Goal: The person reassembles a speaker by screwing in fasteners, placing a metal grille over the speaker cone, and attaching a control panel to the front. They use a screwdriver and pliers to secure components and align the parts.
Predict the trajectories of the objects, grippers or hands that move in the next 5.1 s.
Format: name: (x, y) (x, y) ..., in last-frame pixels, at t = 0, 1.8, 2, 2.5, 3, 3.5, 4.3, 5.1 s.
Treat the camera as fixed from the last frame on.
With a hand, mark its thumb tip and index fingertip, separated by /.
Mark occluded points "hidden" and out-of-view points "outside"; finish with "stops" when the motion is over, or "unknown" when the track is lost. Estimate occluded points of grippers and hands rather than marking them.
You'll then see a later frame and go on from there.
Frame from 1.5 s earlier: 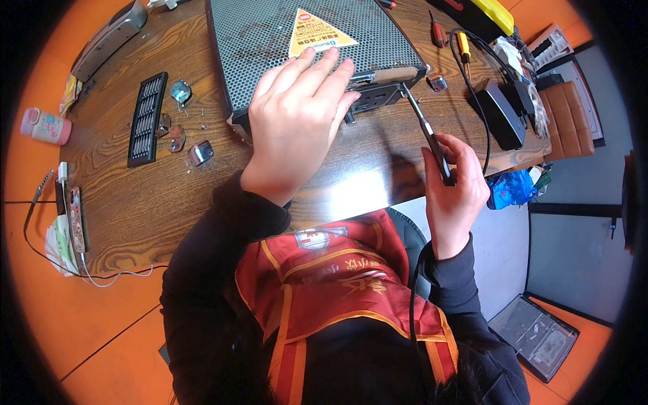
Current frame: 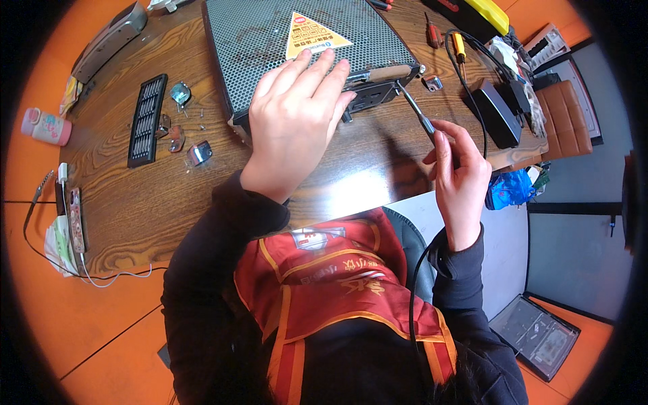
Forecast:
right hand: (433, 136)/(433, 129) (426, 138)/(436, 121) (417, 141)/(433, 128) (427, 134)/(438, 128) (427, 136)/(438, 129) (434, 156)/(440, 135) (449, 177)/(466, 168) (449, 167)/(461, 150)

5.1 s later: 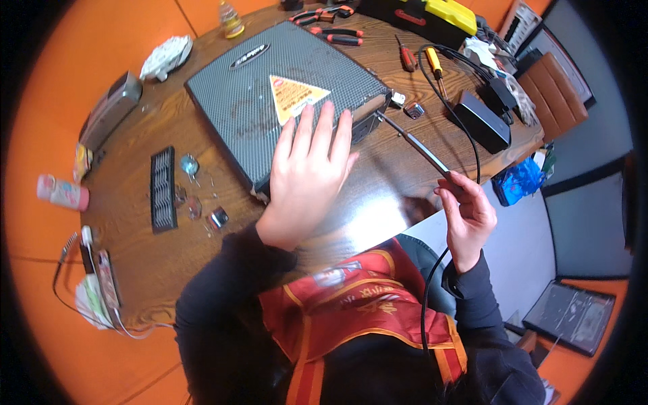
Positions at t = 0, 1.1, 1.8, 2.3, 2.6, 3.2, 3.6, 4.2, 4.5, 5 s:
slim gray precision screwdriver: (419, 148) (437, 157) (431, 146) (420, 134) (421, 134) (416, 143) (425, 130) (434, 124) (451, 138) (433, 141)
left hand: (349, 157)/(347, 113) (414, 149)/(422, 135) (407, 137)/(417, 113) (363, 148)/(340, 81) unknown
right hand: (441, 190)/(449, 172) (458, 191)/(468, 167) (466, 175)/(443, 148) (472, 170)/(457, 157) (470, 166)/(446, 146) (447, 196)/(427, 152) (466, 151)/(449, 141) (452, 155)/(448, 137) (456, 172)/(455, 151) (437, 169)/(436, 149)

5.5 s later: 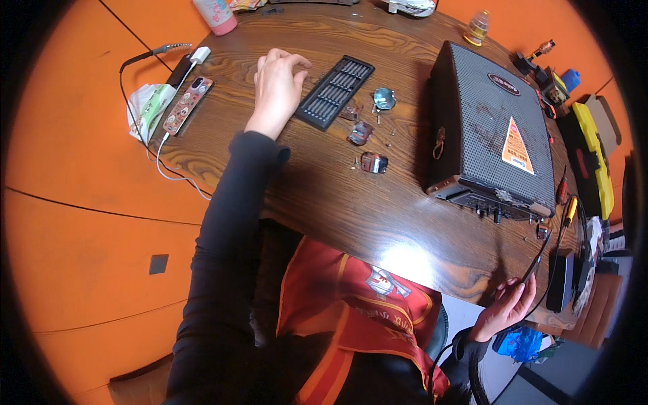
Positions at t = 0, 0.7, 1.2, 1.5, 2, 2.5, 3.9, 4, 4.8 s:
slim gray precision screwdriver: (532, 266) (532, 264) (495, 268) (472, 266) (463, 268) (452, 264) (459, 247) stops
small black screw: hidden hidden (439, 204) (456, 217) (447, 228) (448, 219) (465, 185) (466, 184) (474, 197)
left hand: (304, 73)/(305, 65) (302, 74)/(301, 75) (429, 202)/(435, 199) (452, 210)/(459, 213) (445, 220)/(446, 223) (444, 215)/(450, 207) (451, 183)/(482, 154) (451, 184)/(482, 154) (457, 194)/(486, 161)
right hand: (522, 284)/(530, 271) (517, 285)/(526, 273) (488, 297)/(501, 281) (471, 292)/(483, 282) (470, 291)/(477, 281) (459, 284)/(451, 269) (457, 267)/(453, 251) (456, 266)/(453, 250) (461, 259)/(447, 252)

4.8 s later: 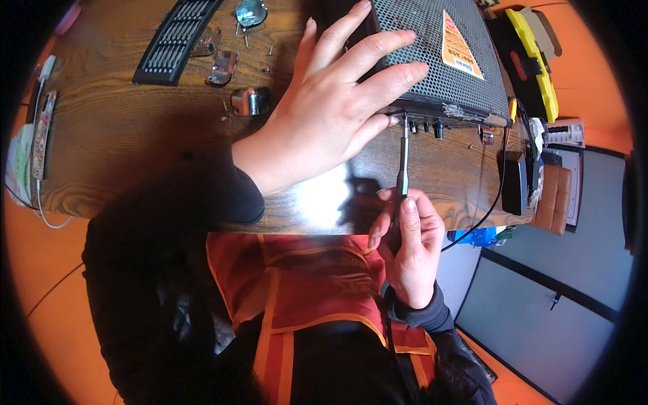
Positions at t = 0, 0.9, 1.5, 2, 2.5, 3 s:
right hand: (406, 197)/(385, 189) (404, 201)/(396, 176) (410, 194)/(395, 180) (420, 192)/(397, 172) (415, 189)/(392, 171) (431, 183)/(393, 169)

